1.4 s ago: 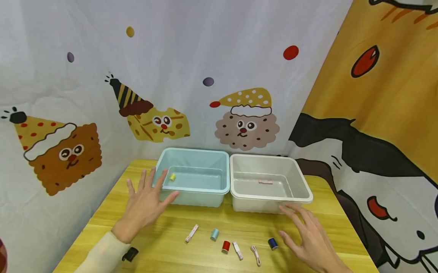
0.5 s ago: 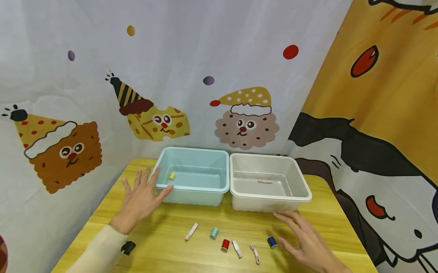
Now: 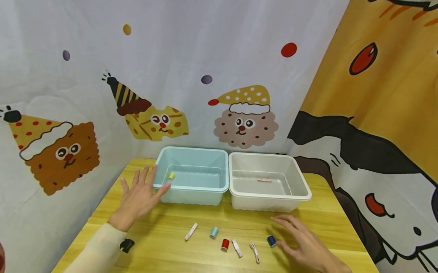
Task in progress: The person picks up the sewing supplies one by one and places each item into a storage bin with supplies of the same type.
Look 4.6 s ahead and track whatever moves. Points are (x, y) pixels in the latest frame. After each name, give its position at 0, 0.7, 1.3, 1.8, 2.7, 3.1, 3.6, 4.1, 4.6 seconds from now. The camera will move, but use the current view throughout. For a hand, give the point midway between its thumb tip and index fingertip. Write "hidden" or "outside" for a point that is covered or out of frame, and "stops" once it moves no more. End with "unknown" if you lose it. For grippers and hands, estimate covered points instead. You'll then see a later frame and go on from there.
dark blue thread spool: (272, 241) (272, 241) (272, 241) (272, 241) (271, 239) (271, 239) (272, 238) (268, 233) (267, 225)
right hand: (275, 233) (271, 238) (270, 241) (270, 242) (270, 240) (271, 242) (272, 241) (269, 235) (267, 227)

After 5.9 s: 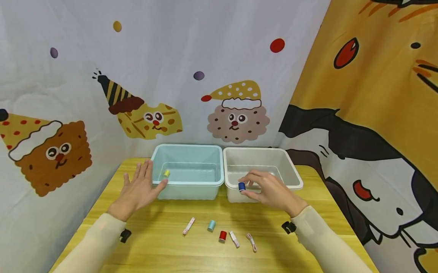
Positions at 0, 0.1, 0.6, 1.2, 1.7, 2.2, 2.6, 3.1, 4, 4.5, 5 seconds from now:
dark blue thread spool: (242, 187) (240, 184) (231, 173) (222, 164) (215, 158) (212, 150) (208, 147) (208, 147) (204, 175) stops
right hand: (242, 190) (240, 187) (231, 176) (221, 167) (214, 161) (211, 153) (207, 150) (206, 149) (203, 147) (207, 153) (212, 163)

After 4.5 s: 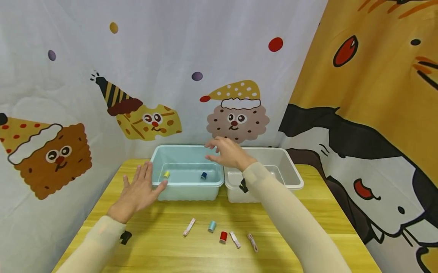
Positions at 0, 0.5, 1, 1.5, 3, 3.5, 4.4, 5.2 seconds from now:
right hand: (206, 153) (211, 163) (216, 175) (222, 186) (243, 223) (249, 241) stops

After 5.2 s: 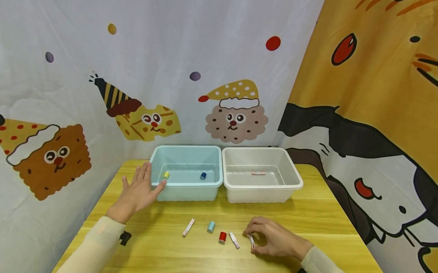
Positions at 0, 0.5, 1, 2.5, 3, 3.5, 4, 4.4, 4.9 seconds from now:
white and pink clip: (251, 242) (251, 239) (251, 233) (247, 203) (245, 193) (243, 180) (240, 166) (239, 160) (236, 155)
right hand: (248, 244) (247, 242) (248, 235) (244, 207) (242, 194) (240, 181) (238, 167) (236, 161) (233, 156)

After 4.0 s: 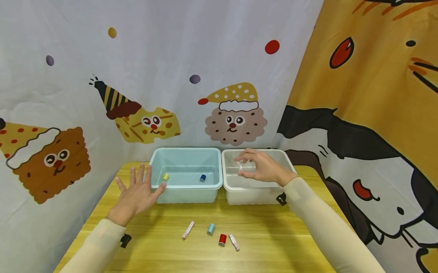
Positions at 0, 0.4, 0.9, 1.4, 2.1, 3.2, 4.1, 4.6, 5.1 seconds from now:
white and pink clip: (240, 168) (238, 162) (235, 157) (233, 156) (236, 181) stops
right hand: (238, 168) (236, 163) (233, 158) (231, 157) (233, 158) (238, 158) (243, 171) (245, 180) (243, 190)

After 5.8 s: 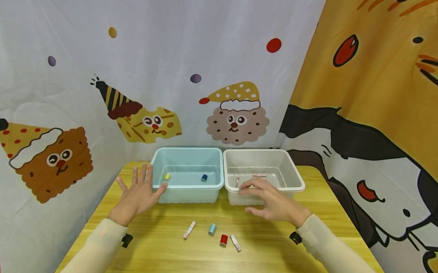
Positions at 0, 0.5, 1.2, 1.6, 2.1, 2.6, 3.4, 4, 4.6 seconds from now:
right hand: (243, 204) (241, 214) (238, 225) (237, 231) (234, 240) (233, 245) (232, 245) (234, 244) (235, 240)

